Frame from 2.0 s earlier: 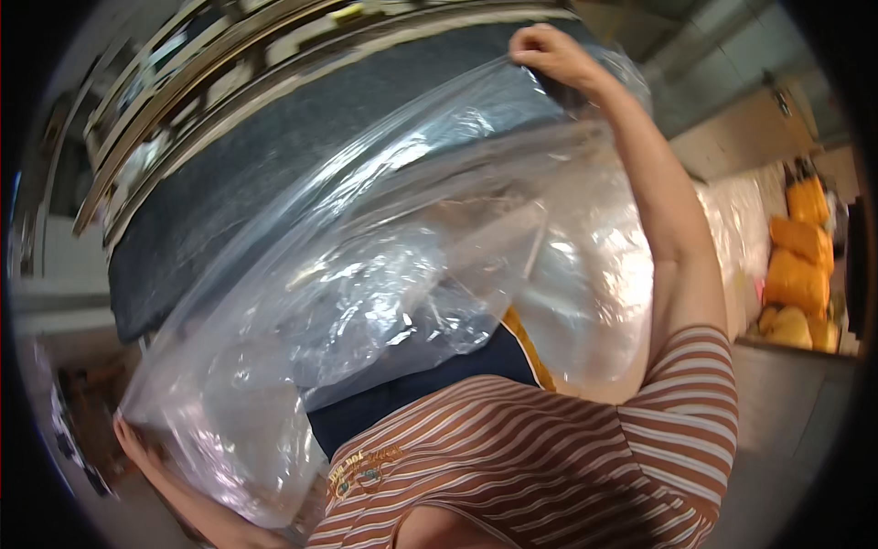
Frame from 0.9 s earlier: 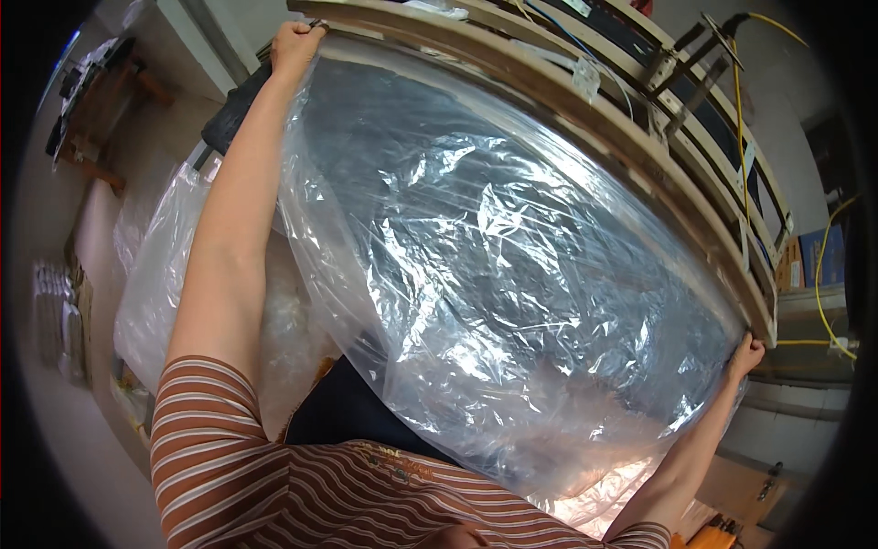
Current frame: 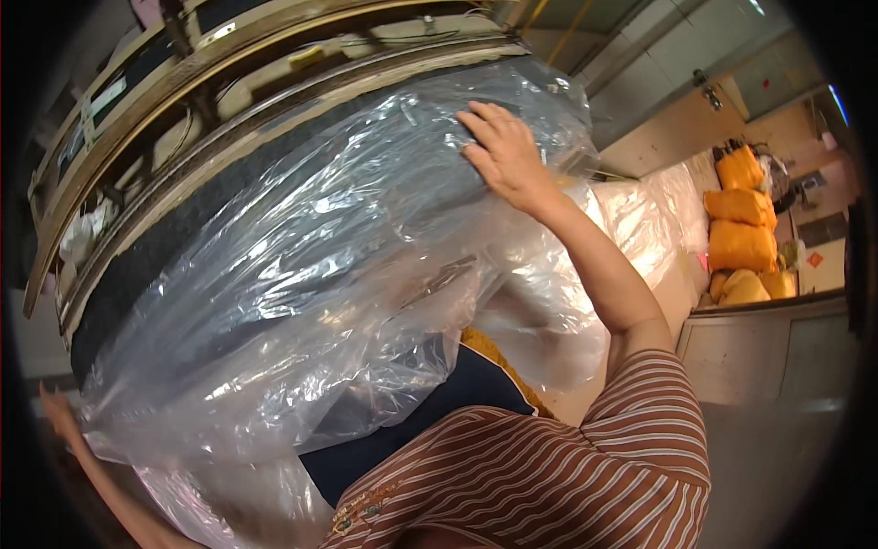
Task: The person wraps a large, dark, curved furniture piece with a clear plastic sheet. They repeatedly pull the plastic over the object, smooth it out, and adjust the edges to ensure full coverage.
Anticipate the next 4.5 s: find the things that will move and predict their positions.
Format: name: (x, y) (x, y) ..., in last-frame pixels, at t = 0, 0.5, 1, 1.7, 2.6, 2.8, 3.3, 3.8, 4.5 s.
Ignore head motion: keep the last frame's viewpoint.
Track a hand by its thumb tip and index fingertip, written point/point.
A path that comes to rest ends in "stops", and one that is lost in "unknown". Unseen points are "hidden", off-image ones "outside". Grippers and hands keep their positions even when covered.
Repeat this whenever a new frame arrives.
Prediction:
clear plastic sheet: (322, 281) (377, 259) (333, 297) (297, 277) (298, 266) (307, 258) (328, 276) (354, 263) (443, 223)
right hand: (484, 154)/(484, 119) (526, 90)/(543, 73) (474, 147)/(476, 120) (459, 44)/(463, 44) (467, 39)/(483, 43) (478, 30)/(486, 43) (492, 138)/(490, 108) (450, 136)/(440, 103) (449, 121)/(440, 98)

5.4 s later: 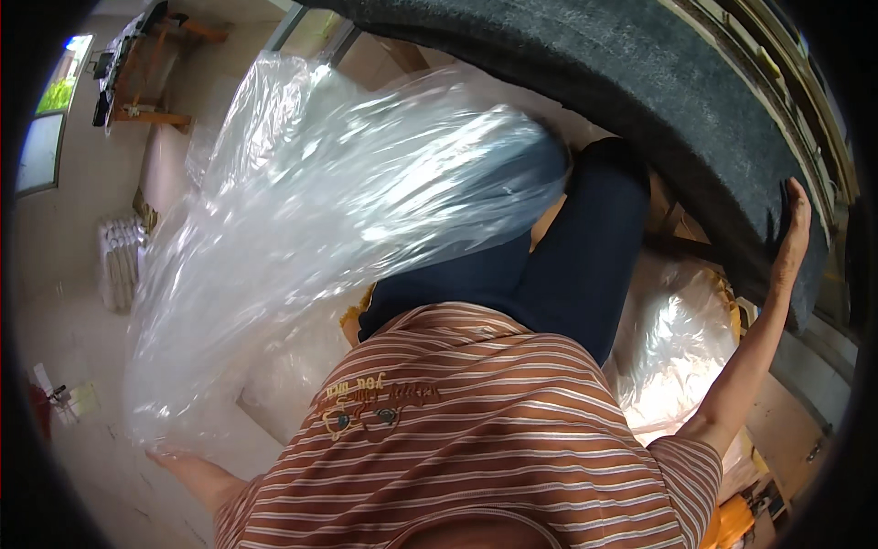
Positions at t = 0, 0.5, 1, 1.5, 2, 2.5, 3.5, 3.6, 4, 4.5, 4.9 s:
clear plastic sheet: (322, 226) (307, 287) (347, 246) (248, 341) stops
clear plastic sheet: hidden hidden hidden hidden hidden hidden (649, 339) (654, 339) (647, 339) (701, 368) (737, 349)
left hand: (117, 388)/(118, 395) (204, 208)/(194, 197) (380, 283)/(371, 275) (324, 309)/(320, 310) (456, 202)/(459, 195) (323, 306)/(312, 293) (486, 143)/(466, 158) (498, 139)/(477, 154) (520, 143)/(493, 154) (616, 192)/(604, 190) (681, 266)/(675, 253)
right hand: (803, 200)/(794, 178) (808, 207)/(799, 190) (792, 204)/(795, 195) (788, 195)/(793, 186) (789, 195)/(793, 177) (786, 209)/(793, 194) (694, 311)/(687, 313) (684, 321)/(676, 330) (660, 367)/(661, 361) (749, 305)/(745, 307) unknown

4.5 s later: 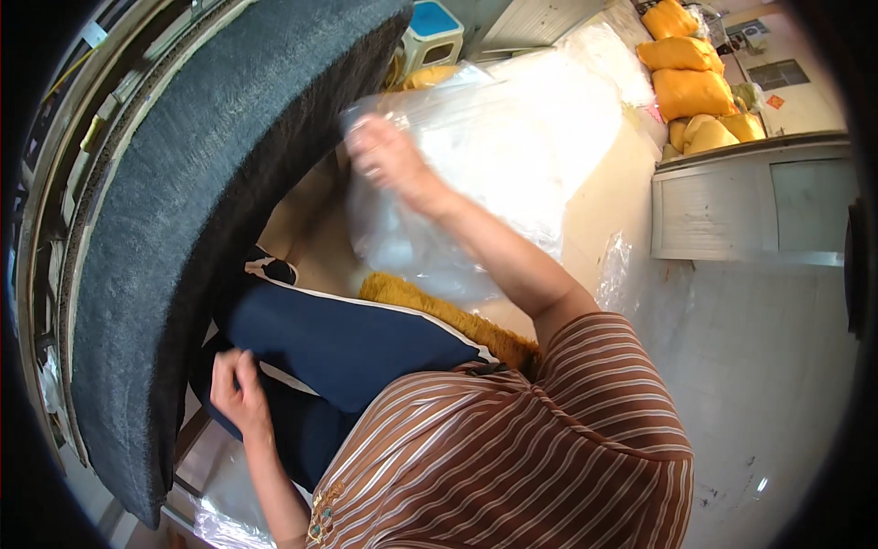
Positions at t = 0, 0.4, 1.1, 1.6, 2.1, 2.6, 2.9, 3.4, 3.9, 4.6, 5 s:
clear plastic sheet: (453, 178) (362, 208) (255, 329) (231, 301) (236, 313) (244, 299) (239, 285) (167, 328) stops
clear plastic sheet: (233, 508) (233, 508) (233, 508) (233, 508) (233, 508) (233, 508) outside outside outside (301, 436) (453, 194)
left hand: (243, 354)/(245, 365) (250, 417)/(254, 377) (126, 470)/(111, 474) (117, 458)/(115, 471) (121, 465)/(111, 472) (201, 512)/(208, 519) (246, 518)/(249, 521) outside outside unknown

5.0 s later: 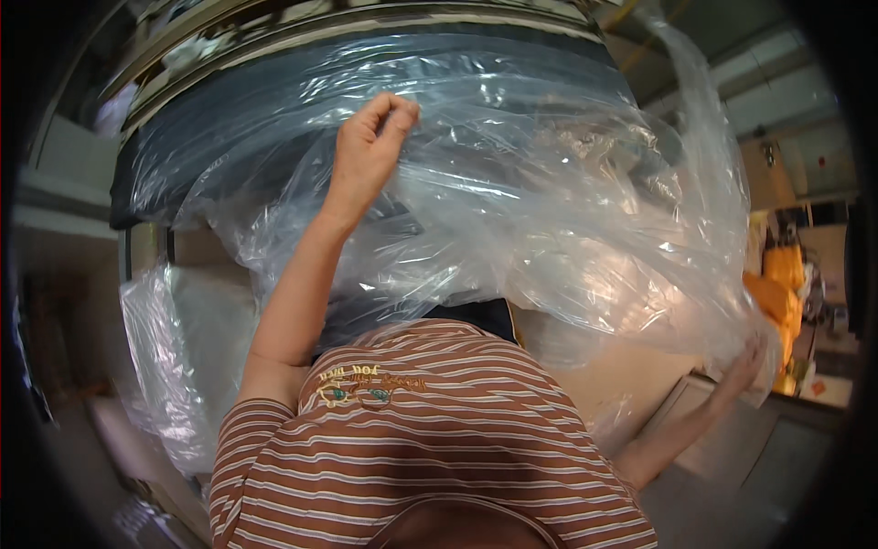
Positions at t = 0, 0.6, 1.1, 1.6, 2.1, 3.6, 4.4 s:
clear plastic sheet: (336, 158) (336, 158) (336, 158) (336, 158) (336, 158) (364, 125) (438, 112)
clear plastic sheet: (576, 233) (356, 182) (296, 188) (292, 196) (288, 216) (358, 133) (482, 111)
left hand: (413, 111)/(414, 121) (183, 211)/(187, 192) (143, 210)/(148, 221) (134, 193)/(137, 215) (139, 179)/(132, 191) (165, 124)/(160, 126) (115, 172)/(109, 177)
right hand: (758, 336)/(762, 326) (573, 116)/(569, 118) (568, 96)/(584, 104) (572, 89)/(582, 97) (575, 94)/(582, 99) (592, 203)/(597, 208) (603, 94)/(602, 104)

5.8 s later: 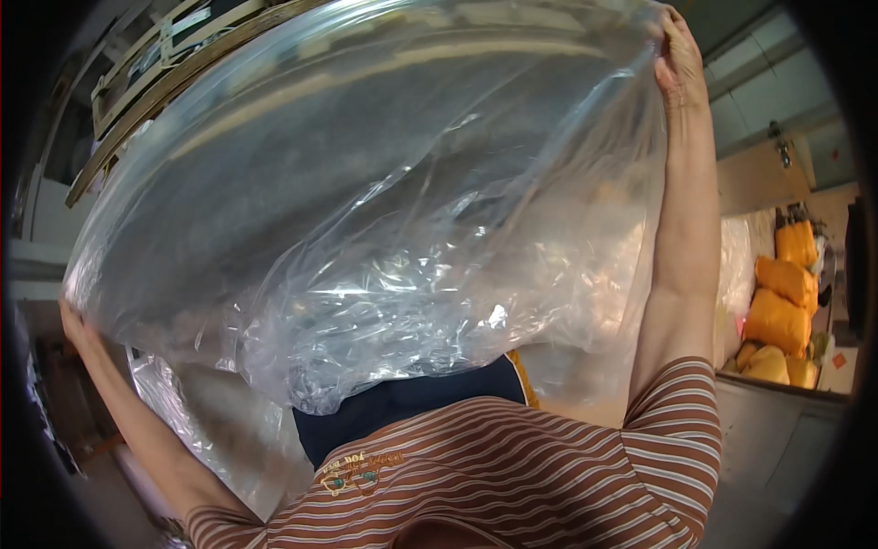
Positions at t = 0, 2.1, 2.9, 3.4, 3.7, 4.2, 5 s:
clear plastic sheet: (384, 220) (389, 246) (371, 364) (435, 317) (467, 248) (366, 247) (314, 221)
clear plastic sheet: (384, 220) (399, 250) (384, 379) (464, 323) (463, 249) (369, 256) (284, 330)
left hand: (56, 317)/(62, 310) (245, 106)/(234, 70) unknown
right hand: (627, 10)/(621, 8) (573, 139)/(579, 143) (567, 231)/(563, 223) (730, 233)/(728, 228) (677, 86)/(675, 72) (613, 86)/(612, 80) (144, 298)/(142, 279)

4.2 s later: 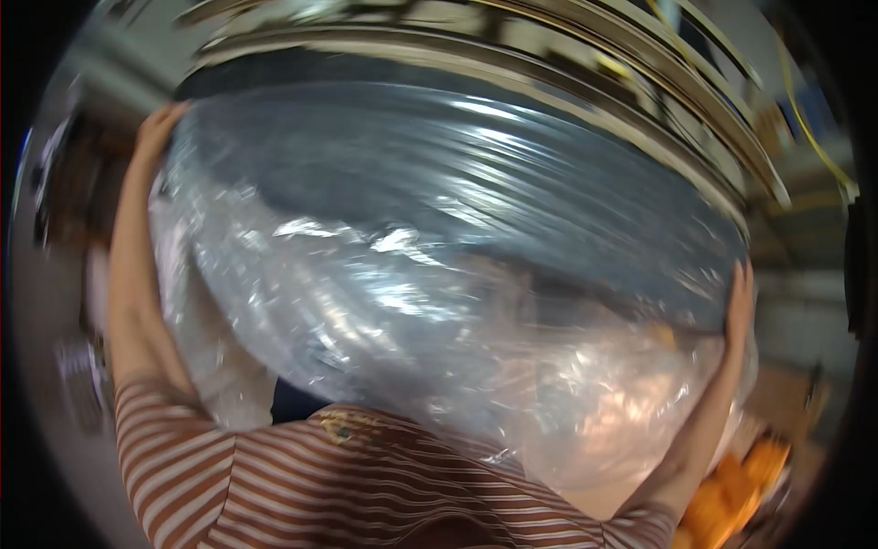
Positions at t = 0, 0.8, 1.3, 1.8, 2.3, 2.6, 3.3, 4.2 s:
clear plastic sheet: (446, 254) (433, 203) (455, 213) (471, 235) (485, 224) (506, 263) (499, 254) (460, 233)
clear plastic sheet: (446, 274) (326, 278) (321, 260) (396, 323) (515, 323) (505, 294) (498, 275) (456, 239)
left hand: (182, 109)/(186, 111) (203, 83)/(203, 85) (207, 77)/(207, 77) (210, 75)/(211, 74) (181, 96)/(181, 99) (159, 123)/(156, 124) (117, 146)/(118, 141) (156, 98)/(159, 96)
right hand: (739, 262)/(741, 254) (217, 165)/(226, 147) (250, 112)/(266, 88) (685, 443)/(695, 423) (803, 337)/(815, 329) (708, 285)/(724, 269) (708, 204)/(710, 206) (741, 194)/(740, 196)

